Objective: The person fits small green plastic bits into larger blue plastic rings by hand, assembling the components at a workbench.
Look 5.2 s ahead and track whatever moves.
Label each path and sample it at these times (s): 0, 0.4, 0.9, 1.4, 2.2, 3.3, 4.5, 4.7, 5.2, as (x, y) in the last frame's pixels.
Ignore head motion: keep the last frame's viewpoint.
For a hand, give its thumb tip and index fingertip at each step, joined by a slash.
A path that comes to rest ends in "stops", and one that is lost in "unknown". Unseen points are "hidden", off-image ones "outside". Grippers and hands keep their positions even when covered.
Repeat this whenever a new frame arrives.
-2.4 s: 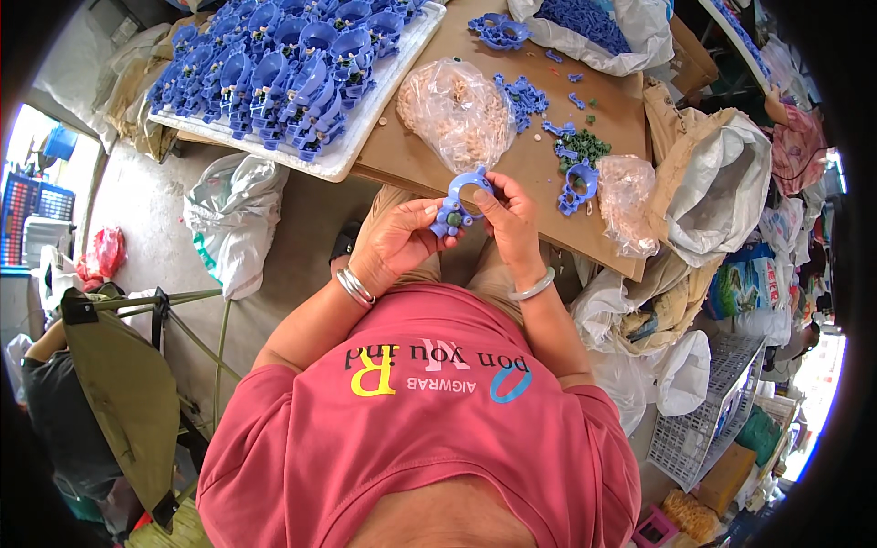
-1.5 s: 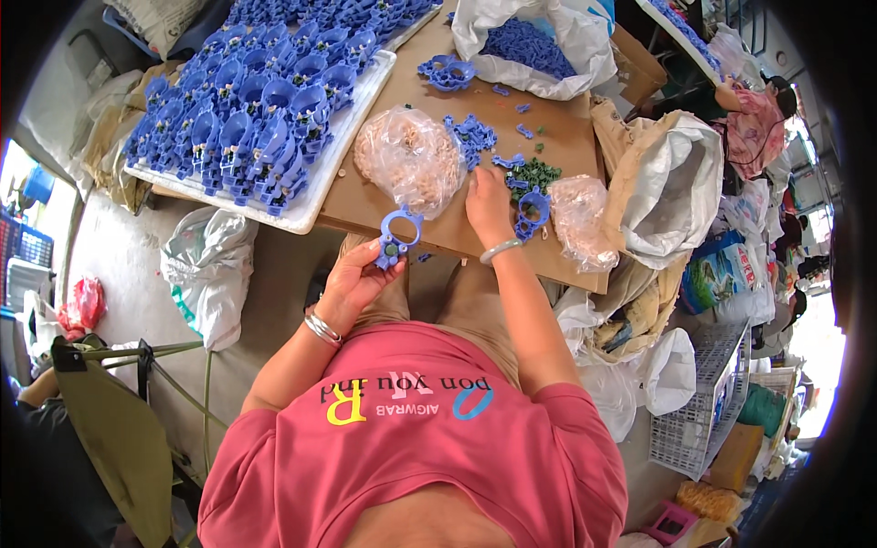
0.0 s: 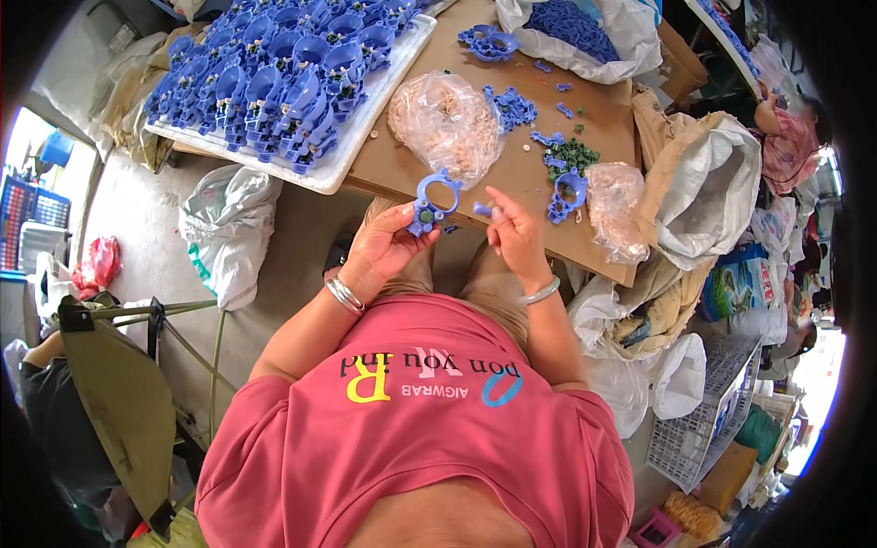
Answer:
blue plastic ring: (434, 201) (441, 204) (449, 204) (448, 205) (433, 200) (434, 198) (446, 208) (445, 208) (449, 216)
small blue plastic clip: (482, 210) (453, 221) (455, 225) (459, 223) hidden hidden hidden hidden hidden
left hand: (408, 209)/(424, 202) (414, 211)/(428, 205) (422, 218)/(433, 206) (422, 226)/(432, 210) (409, 214)/(420, 201) (410, 210)/(421, 201) (424, 218)/(434, 210) (423, 220)/(435, 210) (428, 224)/(438, 215)
right hand: (493, 214)/(487, 200) (464, 227)/(456, 221) (462, 230)/(464, 215) (458, 231)/(465, 216) (511, 135)/(511, 136) (510, 196)/(506, 186) (450, 231)/(449, 215) (450, 231)/(449, 214) (453, 228)/(454, 209)

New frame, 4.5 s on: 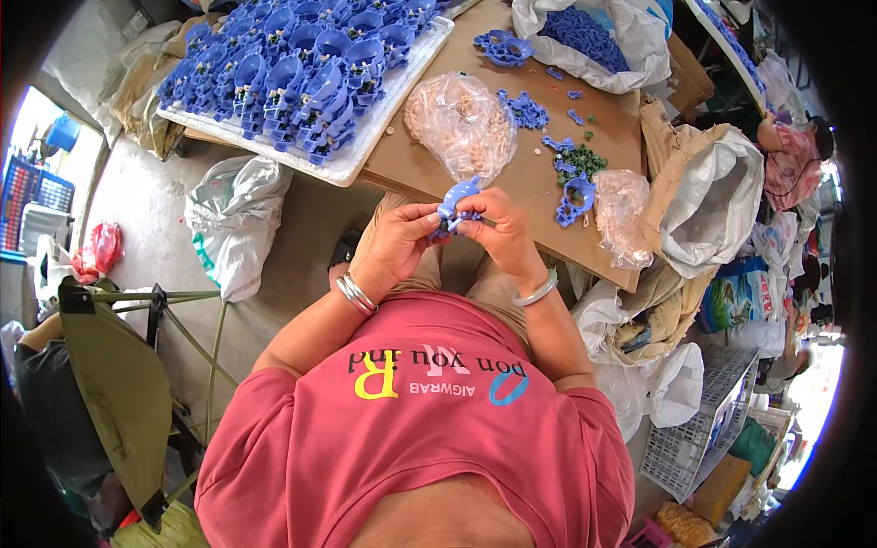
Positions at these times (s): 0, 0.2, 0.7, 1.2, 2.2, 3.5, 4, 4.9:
blue plastic ring: (458, 205) (457, 206) (461, 214) (461, 210) (456, 215) (187, 24) (200, 37) (175, 31)
left hand: (435, 215)/(445, 208) (434, 216)/(446, 208) (439, 221)/(449, 212) (440, 222)/(447, 209) (432, 220)/(442, 216) (184, 32)/(179, 32) (217, 44)/(215, 40) (154, 75)/(154, 67)
right hand: (461, 228)/(461, 212) (461, 228)/(462, 211) (464, 225)/(467, 206) (459, 229)/(473, 194) (474, 232)/(480, 182) (491, 198)/(495, 189) (492, 202)/(500, 196) (495, 205)/(503, 196)

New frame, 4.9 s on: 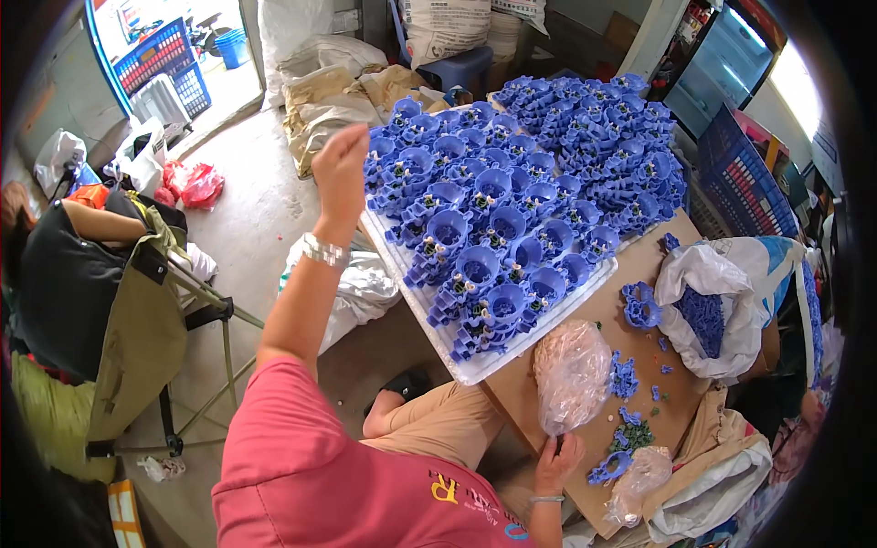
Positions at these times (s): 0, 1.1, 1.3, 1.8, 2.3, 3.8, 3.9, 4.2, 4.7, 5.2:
blue plastic ring: (640, 304) (640, 304) (640, 304) (639, 292) (644, 305) (541, 457) (536, 456) (516, 436) (511, 434) (514, 427)
blue plastic ring: (637, 308) (637, 308) (637, 308) (640, 299) (646, 309) (654, 397) stops
few small blue plastic clips: hidden hidden hidden hidden hidden hidden hidden hidden (620, 390) (615, 411)
left hand: (363, 140)/(367, 131) (485, 431)/(501, 433) (480, 417)/(498, 421) (478, 408)/(498, 412) (478, 403)/(502, 408) (534, 428)/(552, 437) (531, 427)/(549, 436) (508, 409)/(526, 425) (505, 409)/(523, 427) (504, 403)/(524, 418)
right hand: (554, 438)/(564, 433) (622, 353)/(631, 343) (620, 319)/(631, 305) (619, 294)/(621, 283) (650, 321)/(645, 301) (531, 474)/(530, 473) (526, 473)/(525, 471) (531, 466)/(532, 461) (609, 386)/(613, 374) (602, 411)/(607, 405)

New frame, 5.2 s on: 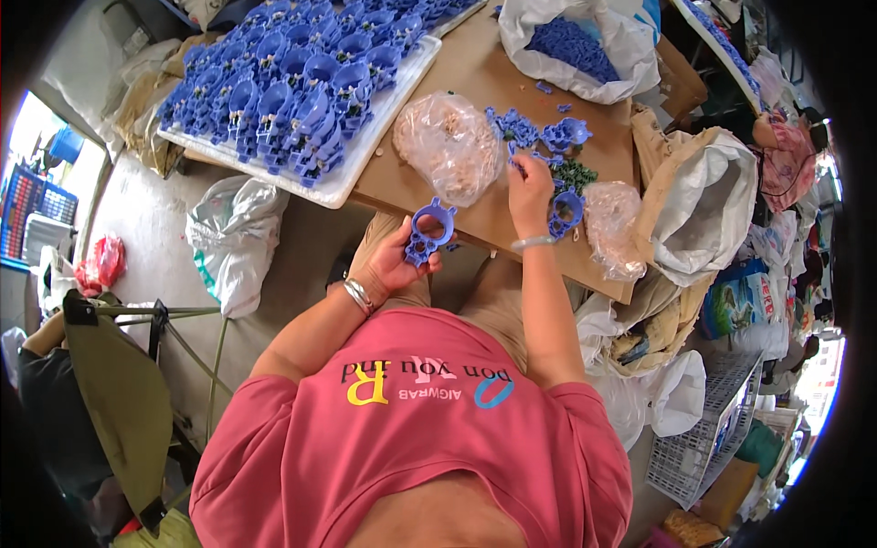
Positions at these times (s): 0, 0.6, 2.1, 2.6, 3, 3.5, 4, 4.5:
blue plastic ring: (430, 232) (434, 235) (429, 236) (431, 230) (438, 229) (442, 235) (434, 253) (439, 238)
few small blue plastic clips: (513, 153) (503, 201) (507, 208) stops
small green plastic bit: hidden hidden hidden (505, 173) (440, 246) (436, 252) (434, 261) (430, 256)
left hand: (406, 216)/(437, 219) (410, 219)/(441, 219) (409, 223)/(436, 223) (409, 219)/(434, 216) (418, 226)/(443, 216) (423, 227)/(444, 221) (431, 231)/(447, 239) (426, 227)/(446, 232)
right hand: (516, 172)/(517, 164) (502, 215)/(504, 210) (510, 137)/(514, 136) (510, 174)/(502, 166) (449, 247)/(440, 238) (446, 248)/(441, 242) (445, 259)/(439, 247) (449, 248)/(447, 243)

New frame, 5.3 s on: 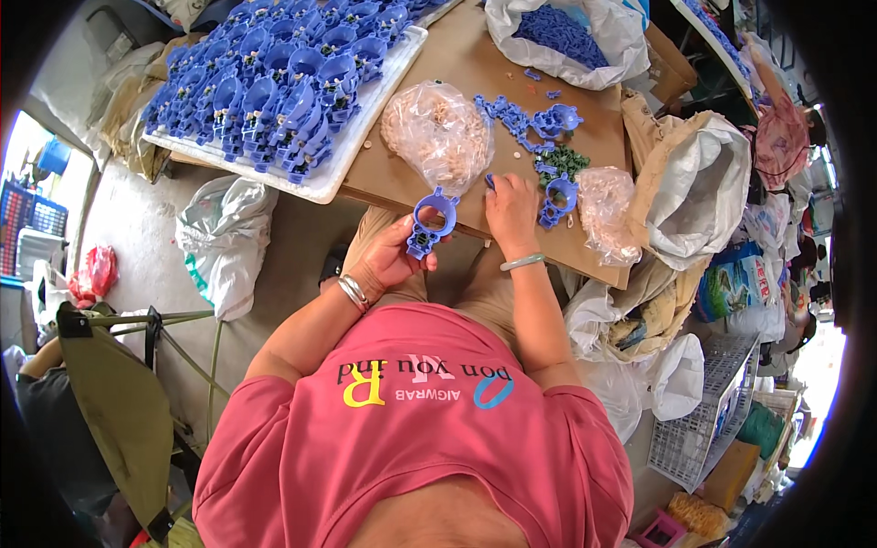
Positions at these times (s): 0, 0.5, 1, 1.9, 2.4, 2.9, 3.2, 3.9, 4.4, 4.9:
small beige plastic piece: hidden hidden hidden hidden (434, 190) (423, 230) hidden hidden hidden hidden
left hand: (409, 217)/(435, 210) (408, 219)/(435, 208) (399, 225)/(430, 209) (395, 219)/(423, 208) (395, 220)/(423, 203) (406, 222)/(429, 211) (408, 223)/(425, 215) (407, 228)/(427, 206) (408, 234)/(423, 212) (409, 236)/(423, 214)
right hand: (493, 193)/(496, 179) (497, 168)/(496, 154) (440, 132)/(438, 132) (435, 135)/(429, 129) (444, 189)/(443, 184) (434, 235)/(421, 211) (430, 242)/(407, 222) (428, 235)/(434, 232) stops

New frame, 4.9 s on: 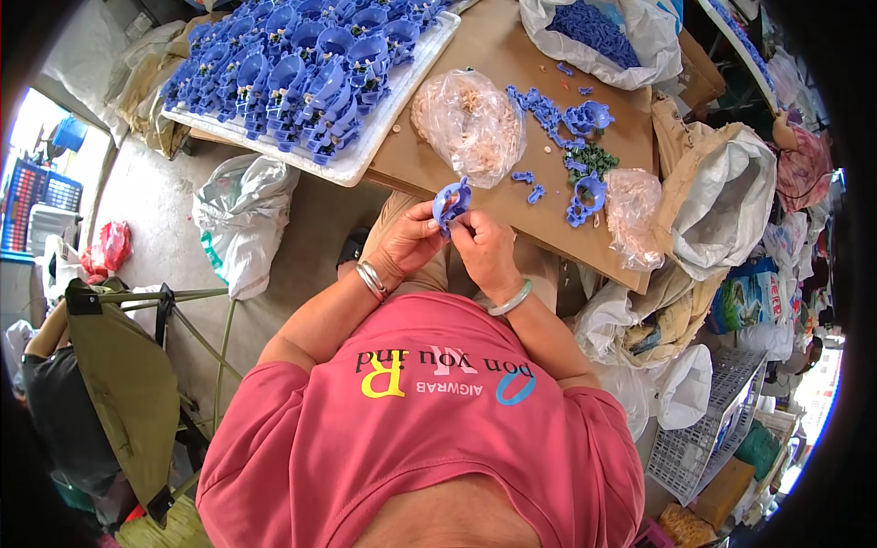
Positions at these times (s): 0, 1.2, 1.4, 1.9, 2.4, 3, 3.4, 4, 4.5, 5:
small beige plastic piece: hidden hidden hidden hidden hidden hidden hidden (513, 222) (462, 213) (456, 212)
left hand: (435, 225)/(452, 203) (434, 219)/(450, 203) (431, 214)/(449, 200) (426, 219)/(443, 207) (431, 217)/(452, 204) (426, 216)/(446, 204) (427, 207)/(452, 199) (435, 214)/(456, 198) stops
right hand: (454, 225)/(458, 226) (453, 226)/(456, 230) (450, 229)/(456, 229) (449, 230)/(452, 226) (620, 209)/(620, 204) (624, 191)/(621, 193) (634, 193)/(632, 198) (522, 232)/(524, 228) (468, 218)/(473, 220) (461, 215)/(465, 212)

